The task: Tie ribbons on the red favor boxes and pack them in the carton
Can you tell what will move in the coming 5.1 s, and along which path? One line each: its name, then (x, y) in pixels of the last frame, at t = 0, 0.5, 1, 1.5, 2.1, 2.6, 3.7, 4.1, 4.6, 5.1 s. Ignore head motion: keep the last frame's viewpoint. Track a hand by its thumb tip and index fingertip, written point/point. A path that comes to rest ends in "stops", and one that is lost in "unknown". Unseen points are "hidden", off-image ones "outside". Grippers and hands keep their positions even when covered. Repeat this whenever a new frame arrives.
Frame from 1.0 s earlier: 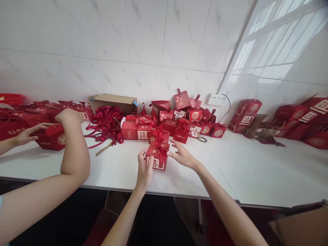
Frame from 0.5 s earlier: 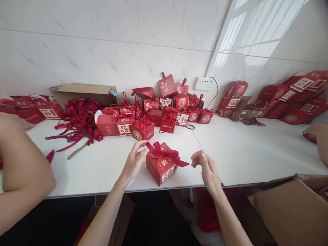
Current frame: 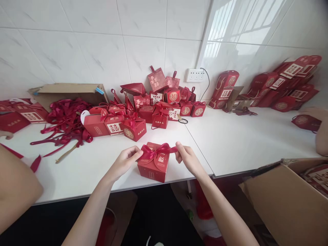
square red favor box: (153, 164) (153, 164) (153, 164) (158, 159) (160, 156) (164, 168) (165, 172) stops
red satin ribbon: (155, 152) (155, 153) (156, 148) (158, 117) (159, 150) (163, 159) (165, 166) (165, 166) (165, 165) (162, 159)
left hand: (143, 151)/(138, 159) (139, 153)/(134, 163) (121, 107)/(119, 118) (144, 76)/(148, 89) (153, 154)/(146, 154) (151, 158)/(148, 158) (150, 166)/(142, 174) (150, 167)/(141, 175) (151, 165)/(147, 174) (154, 156)/(146, 165)
right hand: (174, 142)/(179, 161) (173, 146)/(176, 159) (192, 105)/(193, 115) (161, 80)/(169, 94) (164, 148)/(174, 146) (173, 153)/(183, 163) (180, 165)/(186, 168) (180, 166)/(187, 168) (179, 164)/(182, 168) (172, 157)/(170, 160)

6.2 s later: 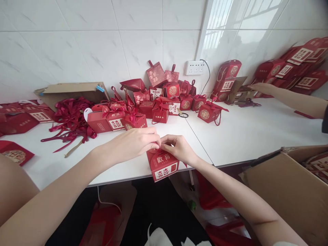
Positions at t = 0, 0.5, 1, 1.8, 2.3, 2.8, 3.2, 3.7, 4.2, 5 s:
red satin ribbon: (158, 149) (156, 148) (157, 147) (160, 148) (159, 148) (160, 151) (160, 152) (159, 151) (158, 148) (167, 153)
left hand: (157, 144)/(157, 149) (160, 141)/(158, 141) (156, 151)/(158, 150) (157, 144)/(161, 154) (152, 144)/(157, 153) (152, 153)/(151, 156) (152, 150)/(151, 156) (153, 153)/(152, 156) (153, 147)/(151, 155) (159, 150)/(160, 151)
right hand: (159, 146)/(158, 146) (156, 151)/(163, 147) (159, 147)/(166, 147) (164, 148)/(165, 149) (168, 147)/(166, 150) (174, 150)/(175, 151) (167, 157)/(174, 158) (171, 152)/(170, 154) (169, 148)/(167, 150) (176, 150)/(180, 159)

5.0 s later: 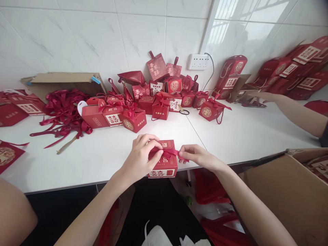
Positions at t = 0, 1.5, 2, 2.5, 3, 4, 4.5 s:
red satin ribbon: (169, 152) (162, 150) (162, 151) (163, 148) (164, 148) stops
left hand: (160, 149)/(161, 151) (161, 153)/(166, 150) (161, 153)/(166, 150) (161, 152)/(165, 149) (163, 151)/(166, 148) (162, 151)/(166, 146) (162, 150)/(164, 150)
right hand: (178, 150)/(181, 159) (168, 151)/(166, 152) (171, 151)/(168, 150) (169, 150)/(172, 151) (174, 151)/(170, 150) (169, 150)/(168, 147) (171, 152)/(172, 152)

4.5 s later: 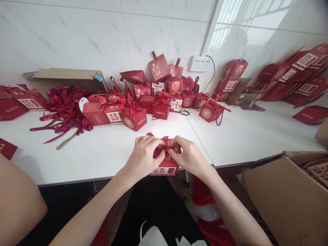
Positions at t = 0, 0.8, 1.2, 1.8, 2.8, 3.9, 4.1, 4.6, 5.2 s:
square red favor box: (164, 159) (165, 159) (166, 158) (165, 158) (165, 157) (165, 157) (167, 158) (166, 157) (163, 150)
left hand: (162, 148)/(164, 148) (161, 147)/(161, 150) (163, 148)/(162, 152) (162, 148)/(162, 152) (163, 149)/(162, 152) (157, 148)/(152, 154) (157, 149)/(151, 155) (155, 149)/(147, 155) (143, 134)/(143, 129)
right hand: (170, 150)/(172, 150) (170, 149)/(172, 150) (173, 145)/(175, 151) (174, 146)/(174, 148) (175, 148)/(177, 151) (172, 145)/(179, 153) (175, 144)/(181, 152) (181, 147)/(185, 154) (181, 182)/(184, 196)

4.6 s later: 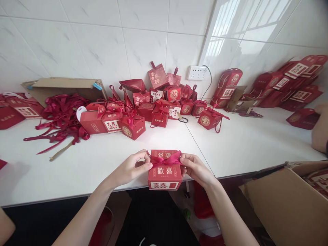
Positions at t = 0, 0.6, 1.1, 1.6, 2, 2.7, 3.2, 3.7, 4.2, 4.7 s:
square red favor box: (165, 170) (161, 164) (163, 164) stops
red satin ribbon: (166, 161) (162, 159) (160, 155) (161, 156) (162, 154) (160, 156) (163, 157) (163, 158) stops
left hand: (153, 162)/(145, 168) (142, 146)/(141, 140) (151, 151)/(156, 146) (151, 159)/(151, 156) (152, 160)/(150, 161) (152, 161)/(155, 165) (164, 155)/(164, 156) (163, 151)/(164, 155) (166, 155)/(165, 156) (166, 155)/(166, 157)
right hand: (180, 159)/(185, 166) (181, 201)/(184, 218) (174, 155)/(176, 157) (180, 167)/(185, 177) (178, 172)/(182, 181) (161, 177)/(156, 177) (163, 187)/(161, 190) (164, 185)/(160, 189) (174, 185)/(173, 183) (178, 168)/(185, 183)

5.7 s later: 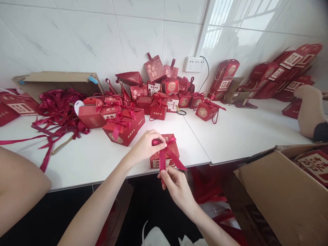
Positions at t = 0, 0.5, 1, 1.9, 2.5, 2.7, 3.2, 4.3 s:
red satin ribbon: (165, 149) (166, 146) (163, 146) (163, 146) (164, 143) (165, 146) (172, 147) (170, 149)
left hand: (167, 144)/(166, 146) (167, 144)/(166, 144) (156, 138)/(152, 143) (154, 139)/(150, 143) (158, 139)/(159, 139) (156, 138)/(161, 139) (170, 142)/(168, 144) (170, 142)/(169, 145)
right hand: (161, 174)/(161, 186) (171, 138)/(174, 141) (170, 140)/(175, 144) (176, 140)/(180, 146) (155, 163)/(150, 152) (163, 158)/(156, 158) (169, 165)/(162, 163) (184, 156)/(192, 166)

